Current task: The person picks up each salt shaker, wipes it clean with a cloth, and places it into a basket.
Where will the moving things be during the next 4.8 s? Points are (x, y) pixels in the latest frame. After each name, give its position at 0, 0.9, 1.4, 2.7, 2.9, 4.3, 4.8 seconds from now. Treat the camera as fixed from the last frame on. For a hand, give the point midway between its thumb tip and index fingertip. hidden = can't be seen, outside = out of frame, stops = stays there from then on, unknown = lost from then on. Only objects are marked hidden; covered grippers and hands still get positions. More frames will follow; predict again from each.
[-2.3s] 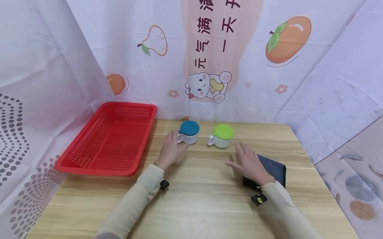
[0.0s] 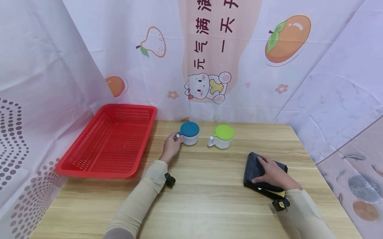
white salt shaker with blue lid: (190, 133) (190, 133) (190, 133) (189, 134) (189, 134) (193, 142) (196, 146)
dark gray and yellow cloth: (264, 173) (264, 175) (263, 174) (262, 173) (262, 173) (258, 171) (256, 172)
left hand: (178, 134) (178, 134) (179, 134) (178, 136) (178, 137) (181, 144) (183, 149)
right hand: (255, 171) (255, 171) (258, 169) (259, 164) (258, 164) (253, 163) (251, 163)

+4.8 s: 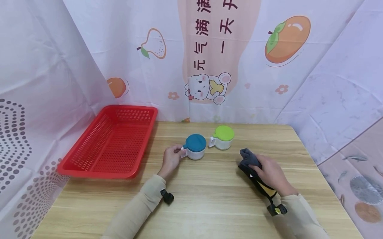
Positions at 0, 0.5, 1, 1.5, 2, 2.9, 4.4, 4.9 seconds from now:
dark gray and yellow cloth: (256, 172) (255, 172) (253, 172) (249, 170) (246, 170) (238, 169) (223, 173) (216, 175)
left hand: (183, 149) (185, 151) (185, 151) (185, 152) (186, 154) (188, 155) (190, 157) (190, 157)
right hand: (251, 164) (250, 164) (248, 163) (245, 162) (244, 162) (234, 159) (215, 166) (207, 166)

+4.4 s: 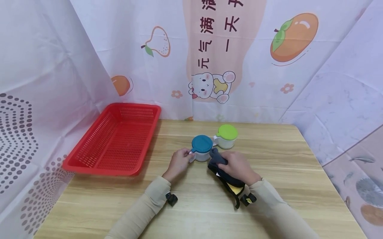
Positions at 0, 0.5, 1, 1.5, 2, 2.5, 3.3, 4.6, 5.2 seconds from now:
dark gray and yellow cloth: (226, 173) (219, 174) (216, 174) (212, 177) (212, 179) (218, 176) (212, 177) (223, 168) (218, 172)
right hand: (218, 165) (210, 165) (208, 166) (204, 169) (204, 169) (210, 167) (204, 168) (216, 158) (211, 162)

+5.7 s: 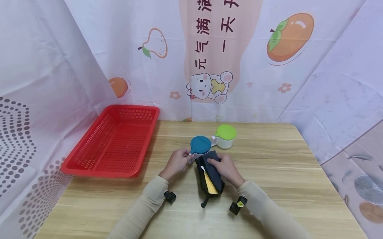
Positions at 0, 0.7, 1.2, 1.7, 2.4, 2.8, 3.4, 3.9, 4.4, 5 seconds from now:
white salt shaker with blue lid: (200, 148) (200, 148) (199, 152) (201, 158) (202, 156) (202, 155) (202, 159) (200, 163) stops
dark gray and yellow cloth: (210, 174) (209, 173) (212, 174) (218, 178) (219, 178) (218, 177) (221, 177) (225, 174) (226, 171) (225, 181)
left hand: (191, 158) (191, 158) (189, 161) (188, 166) (190, 160) (189, 160) (188, 163) stops
right hand: (208, 163) (209, 163) (211, 164) (215, 168) (217, 166) (217, 166) (218, 165) (217, 162) (219, 159) (220, 168)

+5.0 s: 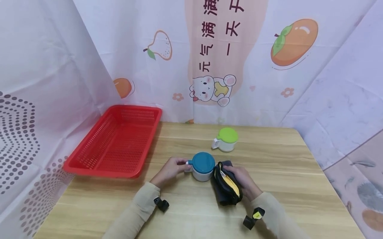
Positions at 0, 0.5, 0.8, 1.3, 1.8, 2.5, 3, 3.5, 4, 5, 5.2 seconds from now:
dark gray and yellow cloth: (226, 183) (224, 186) (225, 185) (227, 183) (228, 180) (227, 175) (223, 169) (220, 166) (214, 161) stops
right hand: (222, 170) (220, 173) (220, 172) (221, 170) (221, 169) (218, 164) (214, 160) (211, 156) (199, 151) stops

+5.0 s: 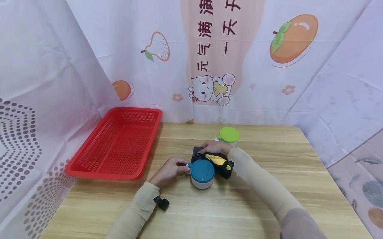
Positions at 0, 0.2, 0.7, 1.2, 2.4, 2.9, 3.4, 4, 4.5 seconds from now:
dark gray and yellow cloth: (213, 161) (216, 162) (222, 167) (229, 176) (225, 170) (221, 166) (214, 161) (207, 159) (213, 159)
right hand: (198, 151) (201, 151) (211, 158) (219, 166) (212, 160) (208, 158) (199, 156) (192, 159) (197, 157)

